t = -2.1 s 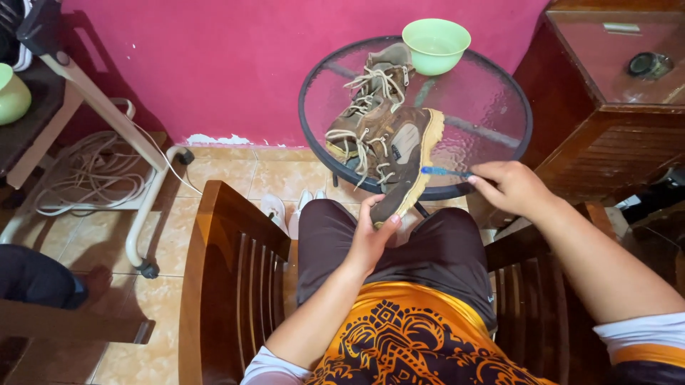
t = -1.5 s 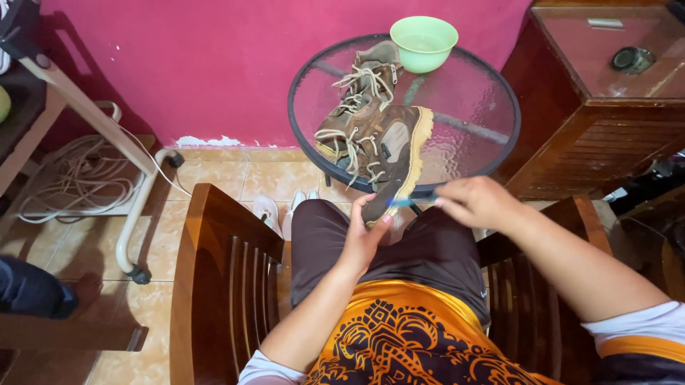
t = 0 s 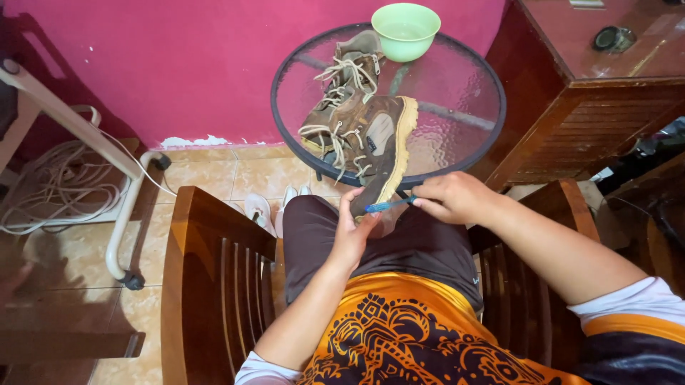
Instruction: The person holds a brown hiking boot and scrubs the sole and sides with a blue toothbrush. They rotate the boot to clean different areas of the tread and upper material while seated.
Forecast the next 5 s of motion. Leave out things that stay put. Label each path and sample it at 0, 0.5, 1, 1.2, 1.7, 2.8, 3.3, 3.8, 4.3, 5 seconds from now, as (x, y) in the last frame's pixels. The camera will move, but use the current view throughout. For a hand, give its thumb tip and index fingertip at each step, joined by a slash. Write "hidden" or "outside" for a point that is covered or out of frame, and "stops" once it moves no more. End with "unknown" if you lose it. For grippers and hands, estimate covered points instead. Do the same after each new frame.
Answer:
blue toothbrush: (394, 203) (398, 201) (406, 186) (413, 167) (399, 200) (432, 130) (419, 143) (431, 113) (432, 111) (428, 121)
right hand: (416, 203)/(411, 198) (420, 202)/(415, 198) (425, 192)/(423, 185) (434, 175)/(432, 169) (421, 200)/(419, 196) (448, 146)/(443, 149) (440, 153)/(432, 151) (448, 128)/(445, 120) (451, 127)/(446, 123) (445, 133)/(438, 128)

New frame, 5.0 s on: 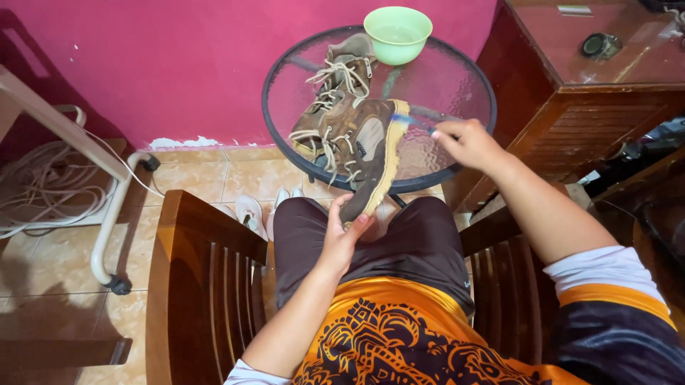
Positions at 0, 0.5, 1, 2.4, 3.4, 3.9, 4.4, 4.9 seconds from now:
blue toothbrush: (418, 124) (422, 116) (428, 114) (421, 125) (432, 114) (427, 114) (418, 154) (397, 184)
right hand: (436, 136)/(429, 132) (436, 133)/(430, 130) (445, 128)/(439, 125) (437, 135)/(434, 129) (449, 128)/(448, 126) (448, 128)/(444, 123) (444, 164)/(438, 156) (422, 191)/(417, 186)

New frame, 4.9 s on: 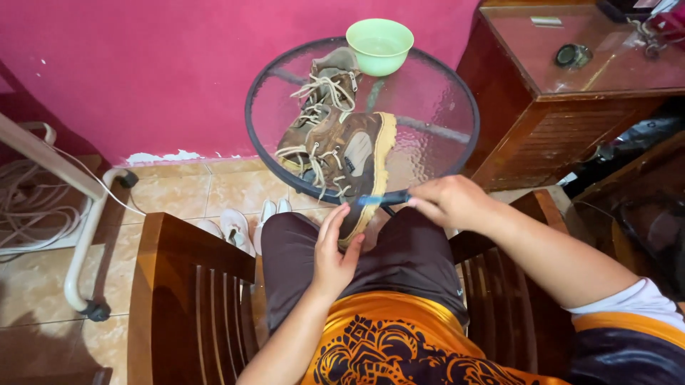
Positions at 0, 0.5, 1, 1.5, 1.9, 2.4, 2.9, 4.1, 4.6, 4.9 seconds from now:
blue toothbrush: (386, 199) (398, 163) (381, 141) (398, 121) (430, 117) (411, 135) (414, 147) (426, 135) (420, 121) (410, 128)
right hand: (411, 205)/(406, 200) (421, 168)/(419, 165) (404, 148)/(406, 149) (419, 124)/(422, 125) (447, 128)/(450, 132) (429, 149)/(428, 153) (436, 162)/(431, 163) (445, 150)/(439, 152) (440, 131)/(449, 143) (438, 125)/(445, 143)

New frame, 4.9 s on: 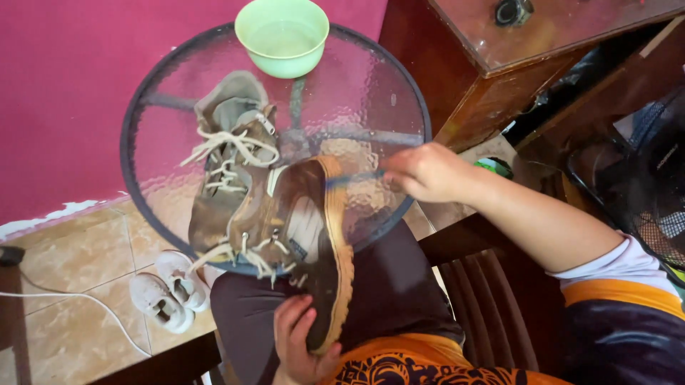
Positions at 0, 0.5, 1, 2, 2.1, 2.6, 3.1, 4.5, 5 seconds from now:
brown hiking boot with tan sole: (302, 237) (301, 243) (297, 233) (302, 281) (302, 283) (306, 281) (304, 289) (303, 286) (297, 275)
blue toothbrush: (360, 179) (361, 166) (353, 177) (348, 317) (354, 334) (358, 260) (359, 288) (359, 315) (352, 308)
left hand: (335, 348)/(312, 312) (310, 320)/(310, 310) (330, 331)/(304, 299) (340, 365)/(309, 337) (339, 364)/(308, 336) (343, 357)/(313, 333) (343, 359)/(310, 336) (337, 357)/(307, 337) (316, 359)/(288, 331)
right hand: (392, 170)/(404, 189) (388, 162)/(393, 171) (375, 177)/(390, 185) (379, 315)/(376, 303) (382, 330)/(381, 317) (394, 271)/(389, 264) (397, 299)/(392, 290) (387, 315)/(380, 305) (382, 311)/(372, 299)

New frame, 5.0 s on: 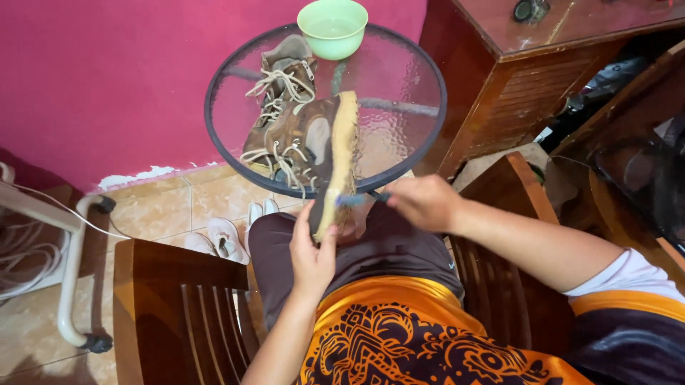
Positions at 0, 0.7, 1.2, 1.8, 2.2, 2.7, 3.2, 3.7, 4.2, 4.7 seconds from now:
brown hiking boot with tan sole: (323, 153) (336, 165) (337, 168) (337, 165) (337, 165) (337, 167) (339, 168) stops
blue toothbrush: (365, 198) (381, 162) (391, 150) (386, 157) (373, 158) (369, 152) (357, 185) (357, 187) (353, 203) (360, 172)
left hand: (332, 225)/(312, 200) (308, 222)/(302, 203) (305, 221)/(302, 201) (295, 222)/(295, 204) (297, 225)/(299, 205) (295, 224)/(300, 203) (299, 224)/(302, 202) stops
right hand: (390, 201)/(383, 192) (405, 168)/(400, 162) (413, 158)/(409, 151) (409, 165)/(406, 160) (393, 178)/(388, 177) (392, 168)/(385, 168) (384, 193)/(374, 184) (383, 191)/(374, 184) (380, 201)/(375, 192) (388, 182)/(381, 172)

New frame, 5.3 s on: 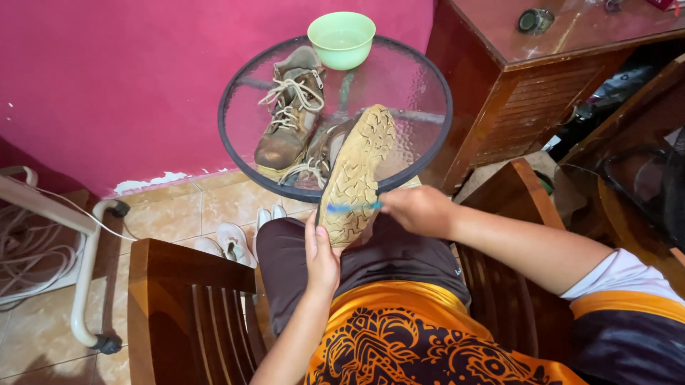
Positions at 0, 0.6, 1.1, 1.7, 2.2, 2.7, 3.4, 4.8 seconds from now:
brown hiking boot with tan sole: (353, 174) (350, 172) (348, 171) (347, 171) (348, 171) (342, 169) stops
blue toothbrush: (358, 207) (357, 206) (358, 218) (371, 210) (372, 225) (376, 200) (372, 204) (380, 195)
left hand: (317, 227)/(317, 210) (311, 227)/(315, 206) (309, 224)/(313, 203) (308, 223)/(312, 203) (309, 221)/(313, 200) (300, 220)/(308, 200) stops
right hand: (384, 211)/(378, 202) (386, 205)/(382, 195) (383, 212)/(381, 204) (394, 206)/(390, 198) (393, 214)/(392, 207) (402, 197)/(395, 191) (396, 203)/(392, 198) (401, 191)/(404, 192)

